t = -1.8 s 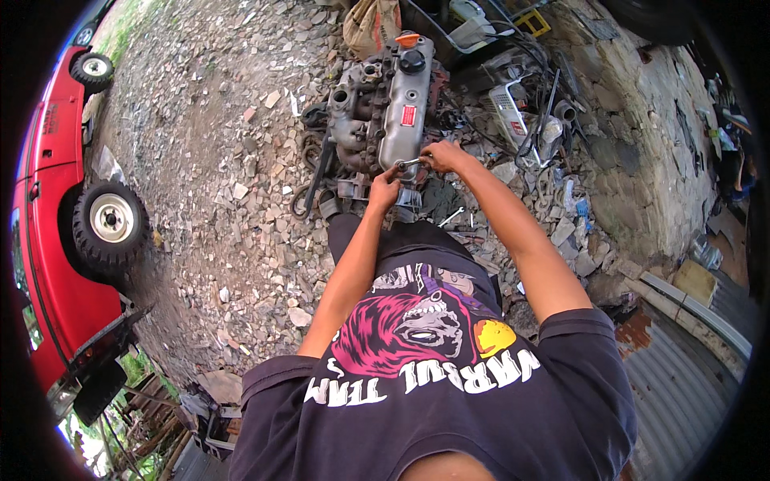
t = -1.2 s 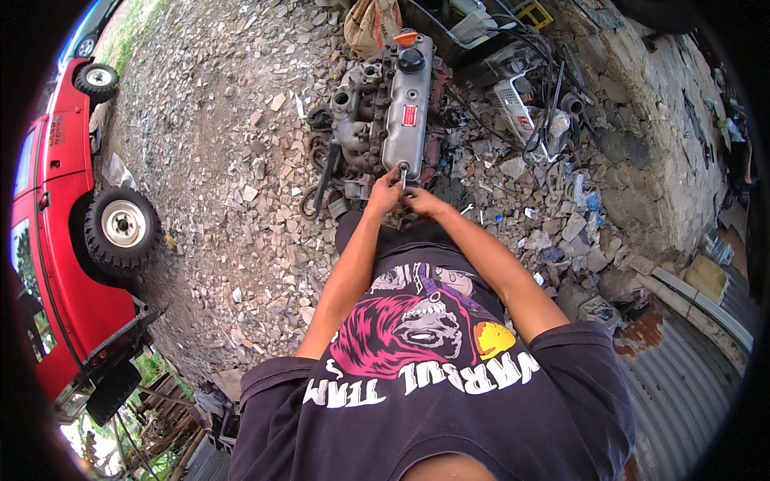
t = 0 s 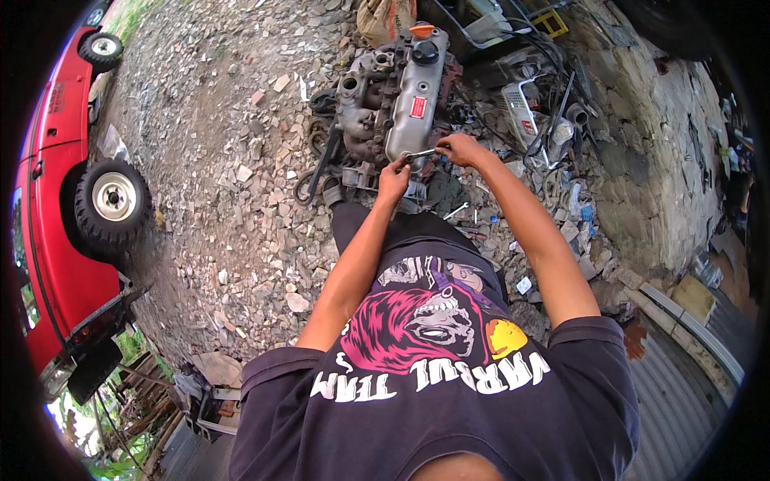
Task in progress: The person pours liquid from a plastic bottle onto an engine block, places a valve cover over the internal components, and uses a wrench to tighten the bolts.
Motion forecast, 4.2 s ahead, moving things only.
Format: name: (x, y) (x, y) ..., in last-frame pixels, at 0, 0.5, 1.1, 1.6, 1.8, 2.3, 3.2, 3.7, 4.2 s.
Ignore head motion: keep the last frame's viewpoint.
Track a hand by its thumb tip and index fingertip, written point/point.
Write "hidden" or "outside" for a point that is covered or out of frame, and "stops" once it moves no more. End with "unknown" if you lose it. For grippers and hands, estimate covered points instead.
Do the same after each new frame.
silver combination wrench: (425, 153) (417, 175) (403, 180) (432, 152) (427, 154) (424, 158) (415, 172) (421, 152) (410, 177)
right hand: (438, 152)/(438, 147) (417, 185)/(418, 189) (391, 205)/(390, 203) (439, 156)/(440, 152) (436, 155)/(435, 151) (430, 160)/(431, 158) (416, 185)/(417, 183) (433, 151)/(431, 147) (409, 190)/(411, 190)

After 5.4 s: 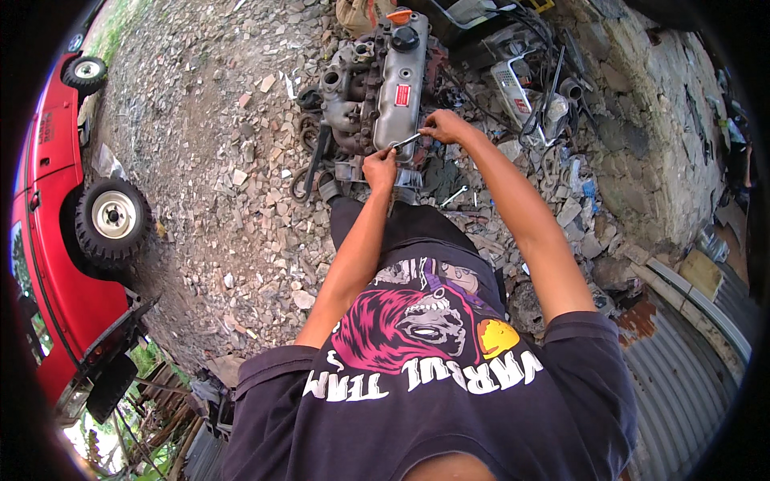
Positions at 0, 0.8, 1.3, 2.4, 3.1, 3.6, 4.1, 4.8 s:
silver combination wrench: (410, 138) (384, 168) (417, 149) (377, 166) (413, 141) (415, 150) (373, 176) (413, 143)
left hand: (395, 150)/(388, 150) (392, 147)/(389, 144) (394, 151)/(392, 152) (378, 143)/(383, 141) (397, 152)/(396, 152) (393, 153)/(393, 152) (395, 140)/(394, 139) (395, 150)/(395, 151)
right hand: (419, 134)/(427, 131) (373, 187)/(371, 191) (431, 152)/(429, 149) (369, 183)/(370, 188) (426, 139)/(425, 133) (423, 153)/(424, 153) (367, 185)/(367, 190) (426, 141)/(427, 138)

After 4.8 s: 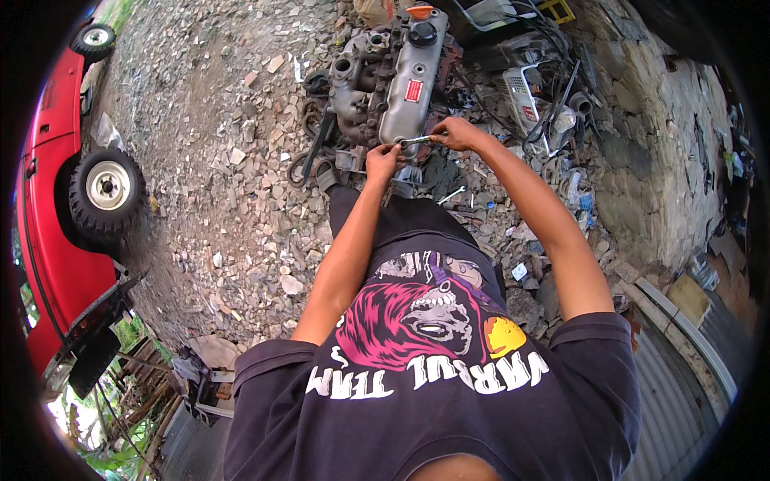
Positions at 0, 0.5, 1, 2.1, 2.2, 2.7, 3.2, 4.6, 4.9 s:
silver combination wrench: (419, 139) (418, 148) (389, 161) (417, 140) (419, 148) (388, 162) (415, 142) (403, 162) (417, 133)
left hand: (399, 145)/(399, 145) (400, 144)/(400, 144) (384, 137)/(383, 136) (396, 147)/(397, 145) (395, 148)/(396, 145) (391, 146)/(391, 142) (392, 147)/(392, 144) (387, 141)/(390, 142) (396, 143)/(397, 144)
right hand: (432, 139)/(433, 136) (428, 154)/(429, 156) (389, 172)/(392, 174) (425, 141)/(426, 137) (423, 152)/(424, 152) (375, 177)/(379, 183) (433, 146)/(423, 140) (406, 165)/(407, 167) (428, 131)/(429, 128)

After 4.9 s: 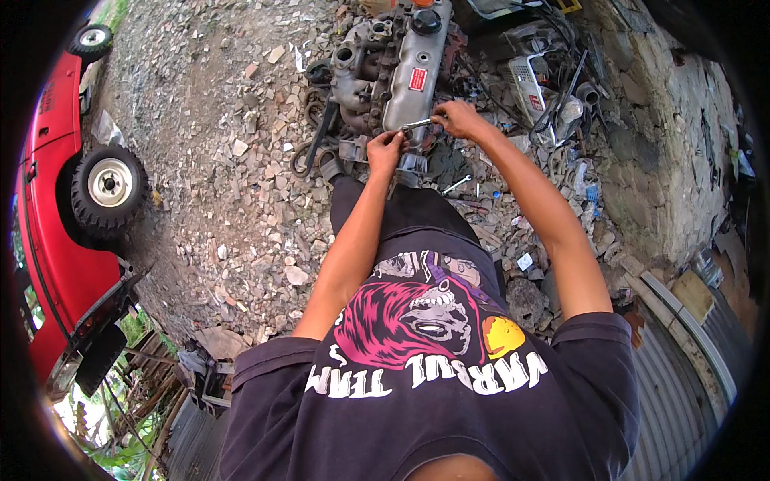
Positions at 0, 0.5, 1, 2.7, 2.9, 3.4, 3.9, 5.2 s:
silver combination wrench: (421, 123) (424, 128) (395, 153) (388, 160) (405, 151) (419, 128) (418, 149) (425, 131)
right hand: (433, 121)/(434, 117) (429, 129)/(432, 123) (382, 170)/(383, 177) (377, 168)/(374, 174) (407, 166)/(406, 168) (433, 123)/(438, 119) (422, 156)/(424, 164) (433, 134)/(434, 130)

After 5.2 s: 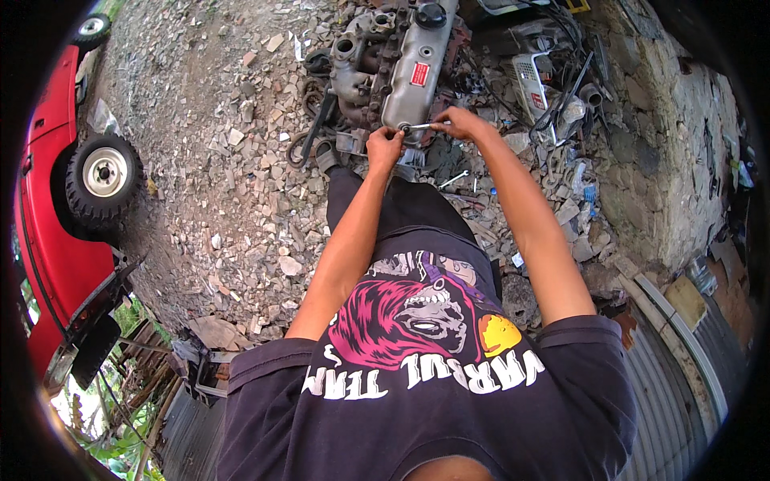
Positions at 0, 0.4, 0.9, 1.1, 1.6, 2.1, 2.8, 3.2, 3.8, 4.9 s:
silver combination wrench: (423, 126) (400, 145) (413, 142) (424, 127) (420, 124) (397, 148) (423, 128) (422, 124) (395, 154) (413, 146)
right hand: (432, 129)/(433, 125) (382, 161)/(381, 164) (424, 152)/(422, 149) (439, 130)/(440, 128) (428, 122)/(431, 118) (378, 165)/(376, 174) (435, 129)/(439, 129) (430, 122)/(435, 121) (387, 165)/(384, 175) (413, 156)/(418, 159)

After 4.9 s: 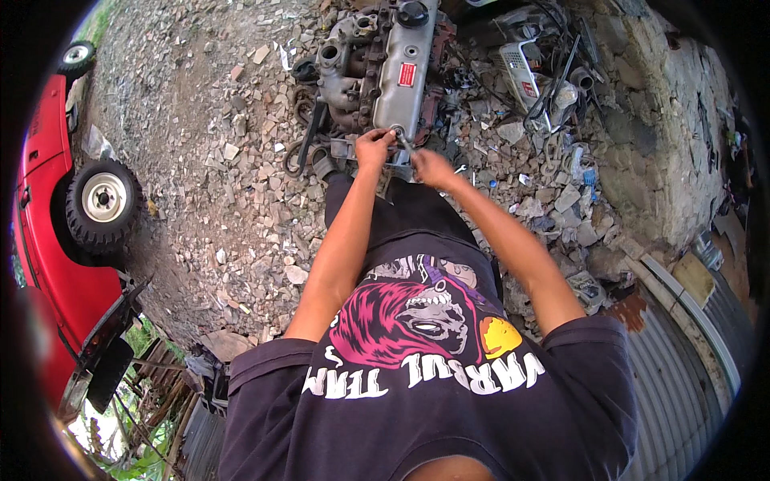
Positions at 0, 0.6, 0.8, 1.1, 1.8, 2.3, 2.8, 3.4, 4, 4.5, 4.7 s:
silver combination wrench: (408, 147) (393, 157) (396, 154) (402, 145) (410, 118) (416, 138) (399, 158) (408, 122) (396, 152) (412, 146) (410, 129)
right hand: (409, 157)/(414, 159) (386, 172)/(381, 175) (385, 165)/(382, 168) (408, 152)/(409, 152) (423, 114)/(428, 110) (422, 141)/(429, 145) (396, 168)/(395, 177) (421, 115)/(423, 108) (389, 169)/(389, 175) (419, 156)/(420, 158) (426, 131)/(432, 128)

